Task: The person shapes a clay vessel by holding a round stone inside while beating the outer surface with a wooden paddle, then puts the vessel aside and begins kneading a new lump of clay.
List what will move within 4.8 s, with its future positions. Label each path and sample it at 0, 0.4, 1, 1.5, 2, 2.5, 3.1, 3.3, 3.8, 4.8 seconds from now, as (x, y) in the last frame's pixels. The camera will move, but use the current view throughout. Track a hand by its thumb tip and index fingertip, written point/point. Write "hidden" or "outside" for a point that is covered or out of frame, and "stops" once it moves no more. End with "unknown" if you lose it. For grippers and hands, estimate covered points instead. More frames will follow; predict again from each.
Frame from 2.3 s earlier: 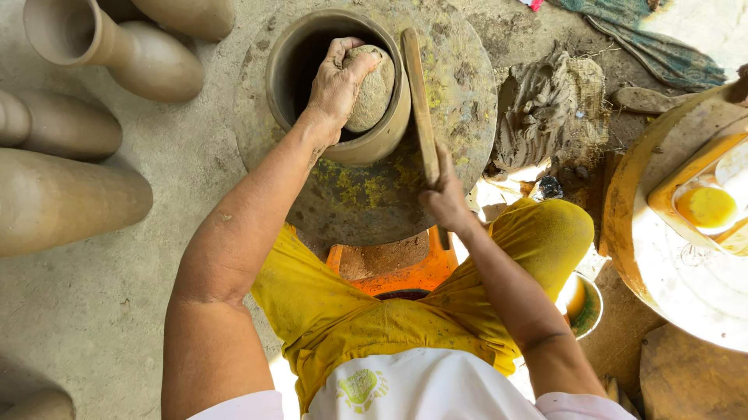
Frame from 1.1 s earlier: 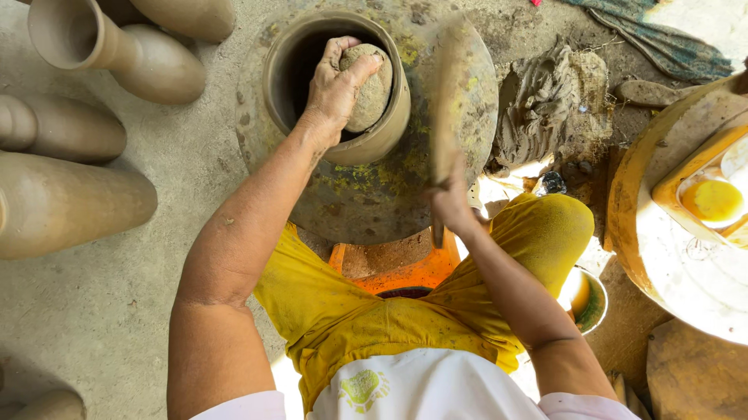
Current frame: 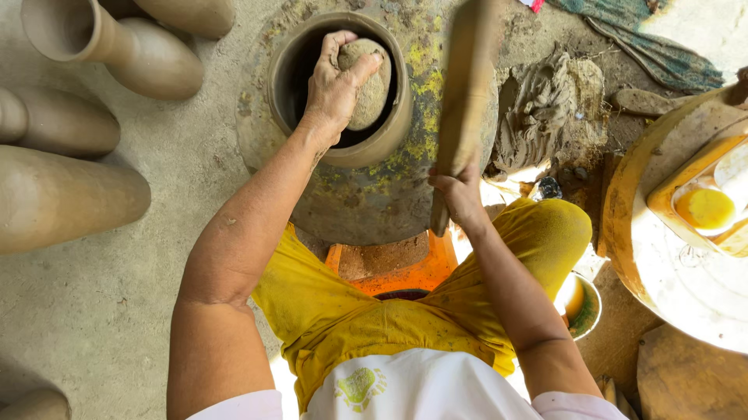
round stone: (366, 84) (366, 90) (373, 85) (371, 90) (367, 94) (378, 95) (373, 89) (379, 93) (383, 85) (378, 91)
wooden paddle: (460, 111) (474, 115) (422, 112) (421, 117) (468, 115) (422, 126) (439, 122) (424, 128) (427, 112) (456, 117)
left hand: (377, 62)/(361, 43) (377, 68)/(362, 49) (383, 68)/(369, 49) (380, 69)/(366, 51) (379, 75)/(364, 53) (388, 72)/(374, 52) (382, 68)/(369, 47) (384, 70)/(371, 49) (399, 65)/(379, 43) (390, 73)/(373, 44)
right hand: (432, 180)/(461, 133) (432, 184)/(458, 138) (420, 191)/(429, 129) (419, 197)/(431, 138) (431, 189)/(455, 143) (418, 198)/(435, 146) (432, 196)/(450, 149) (431, 193)/(446, 143) (421, 193)/(437, 131) (430, 190)/(453, 135)

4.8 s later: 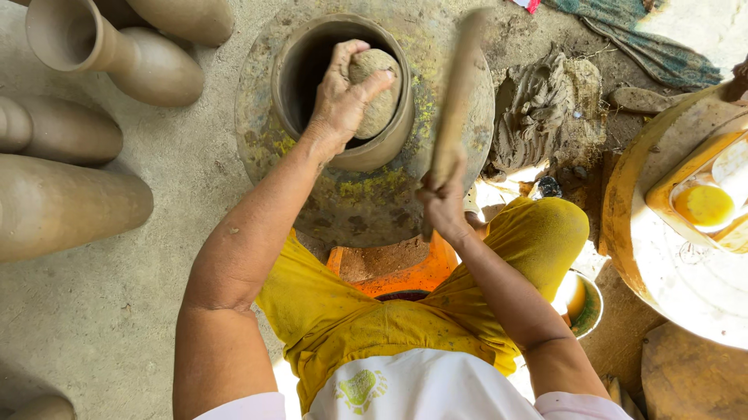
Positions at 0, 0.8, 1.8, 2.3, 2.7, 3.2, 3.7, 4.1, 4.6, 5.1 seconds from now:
wooden paddle: (452, 119) (432, 129) (488, 114) (425, 125) (422, 113) (428, 124) (458, 120) (427, 111) (467, 120) (429, 124)
right hand: (427, 192)/(450, 137) (428, 203)/(455, 153) (432, 190)/(462, 139) (429, 197)/(442, 140) (417, 192)/(433, 131) (432, 197)/(444, 145) (425, 198)/(453, 145) (430, 188)/(444, 130) (436, 192)/(476, 146) (424, 199)/(444, 147)

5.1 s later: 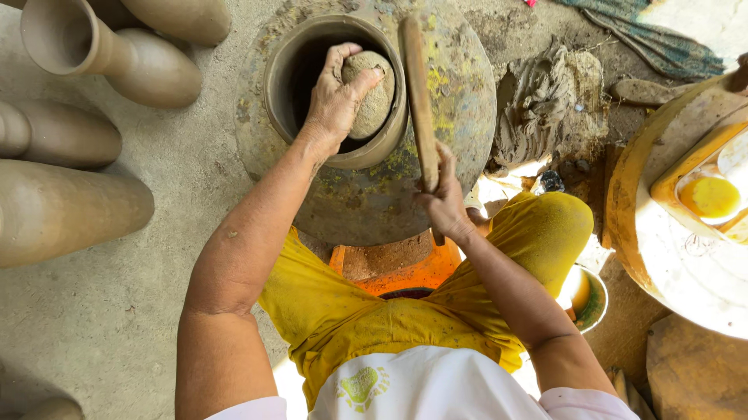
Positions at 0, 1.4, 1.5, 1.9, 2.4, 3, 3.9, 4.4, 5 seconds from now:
round stone: (369, 94) (367, 96) (371, 102) (363, 89) (106, 227) (246, 276) hidden hidden hidden
wooden paddle: (423, 121) (453, 108) (417, 126) (422, 124) (409, 171) (385, 206) (438, 169) outside outside
cylindrical clay vessel: (335, 91) (337, 88) (338, 94) (339, 89) (328, 106) stops
left hand: (378, 73)/(361, 48) (382, 84)/(364, 58) (386, 82)/(368, 56) (374, 73)/(354, 42) (63, 254)/(40, 195) (217, 270)/(232, 269) (232, 245)/(234, 251) (284, 167)/(242, 100) (373, 145)/(335, 61)
right hand: (420, 196)/(439, 144) (425, 189)/(453, 137) (423, 196)/(438, 143) (423, 198)/(435, 144) (385, 220)/(420, 172) (369, 240)/(400, 203) (408, 232)/(444, 206) (699, 293)/outside (675, 308)/(740, 328)

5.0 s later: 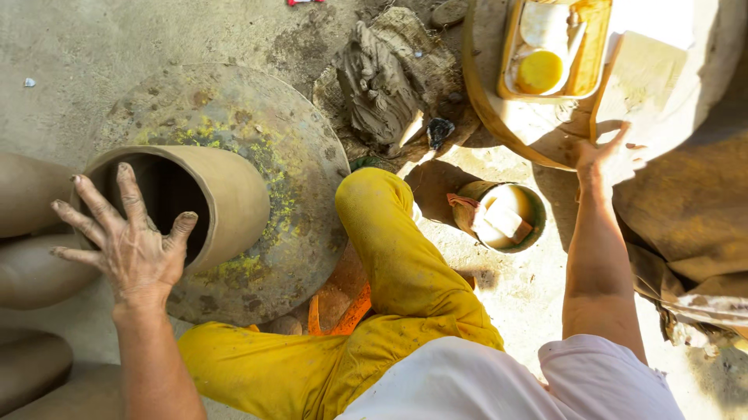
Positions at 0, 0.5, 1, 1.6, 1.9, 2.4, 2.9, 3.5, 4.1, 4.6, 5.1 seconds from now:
wooden paddle: (637, 87) (631, 111) stops
lump of wet clay: hidden hidden (377, 76) (369, 51) (332, 87) (317, 69) (321, 86) (284, 16) (303, 70) (294, 87) (314, 187)
left hand: (197, 215)/(123, 171) (196, 178)/(139, 159) (321, 43)/(295, 14) (326, 54)/(306, 41) (299, 68)/(320, 59) (283, 57)/(311, 47) (266, 68)/(309, 44) (239, 12)/outside (273, 64)/(296, 47) (254, 81)/(287, 64) (268, 181)/(302, 152)
right hand: (580, 145)/(633, 126) (380, 115)/(391, 48) (379, 82)/(380, 58) (372, 79)/(376, 45) (367, 77)/(377, 24) (363, 65)/(351, 37) (391, 115)/(394, 114) outside (357, 69)/(328, 32) (357, 81)/(349, 72) (395, 125)/(398, 103)

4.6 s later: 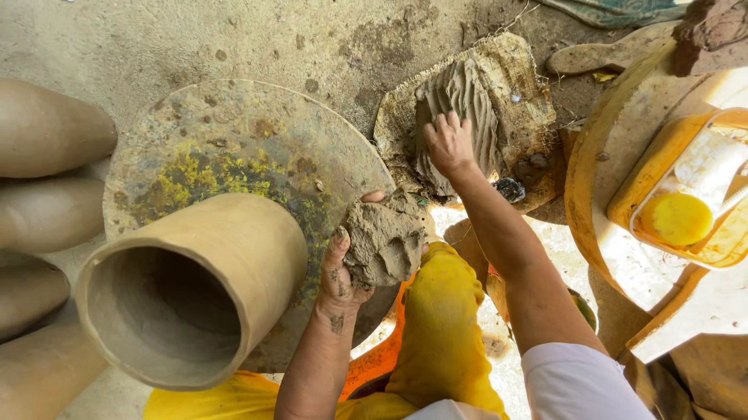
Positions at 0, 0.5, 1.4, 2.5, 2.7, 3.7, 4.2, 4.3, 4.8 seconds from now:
lump of wet clay: (383, 240) (371, 362) outside outside outside outside outside outside outside
left hand: (341, 236)/(380, 193) (323, 352)/(367, 308) outside outside outside outside (248, 419)/(278, 397) outside/(262, 403) outside
right hand: (437, 144)/(431, 131) (469, 242)/(479, 213) outside/(400, 417) outside outside outside/(334, 405) outside outside outside

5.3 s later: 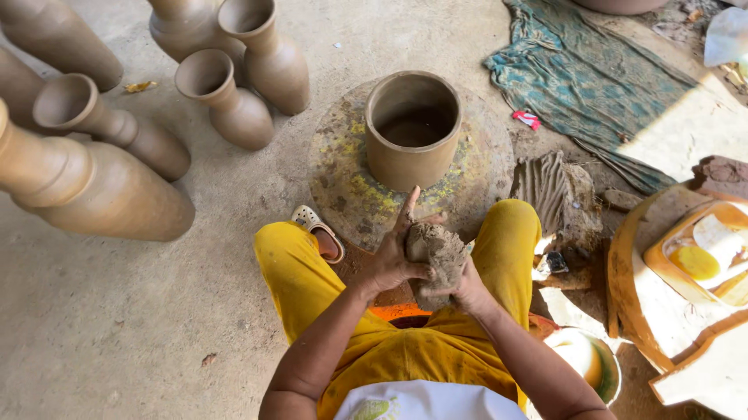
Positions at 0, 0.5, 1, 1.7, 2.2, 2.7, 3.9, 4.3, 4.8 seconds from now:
lump of wet clay: (435, 259) (419, 255) (437, 244) (435, 253) (433, 258) (416, 253) (428, 225) (415, 235) (417, 227)
left hand: (431, 278)/(410, 188) (400, 221)/(399, 212) (398, 205)/(433, 191) (446, 265)/(435, 216) (417, 249)/(420, 213) (409, 234)/(411, 224) (437, 239)/(429, 209) (426, 236)/(418, 207) (438, 251)/(427, 215)
right hand: (432, 286)/(434, 240) (417, 271)/(421, 243) (437, 240)/(447, 211) (420, 287)/(449, 221) (447, 297)/(459, 205) (422, 303)/(456, 217) (421, 275)/(461, 209) (455, 291)/(454, 209) (418, 290)/(455, 214)

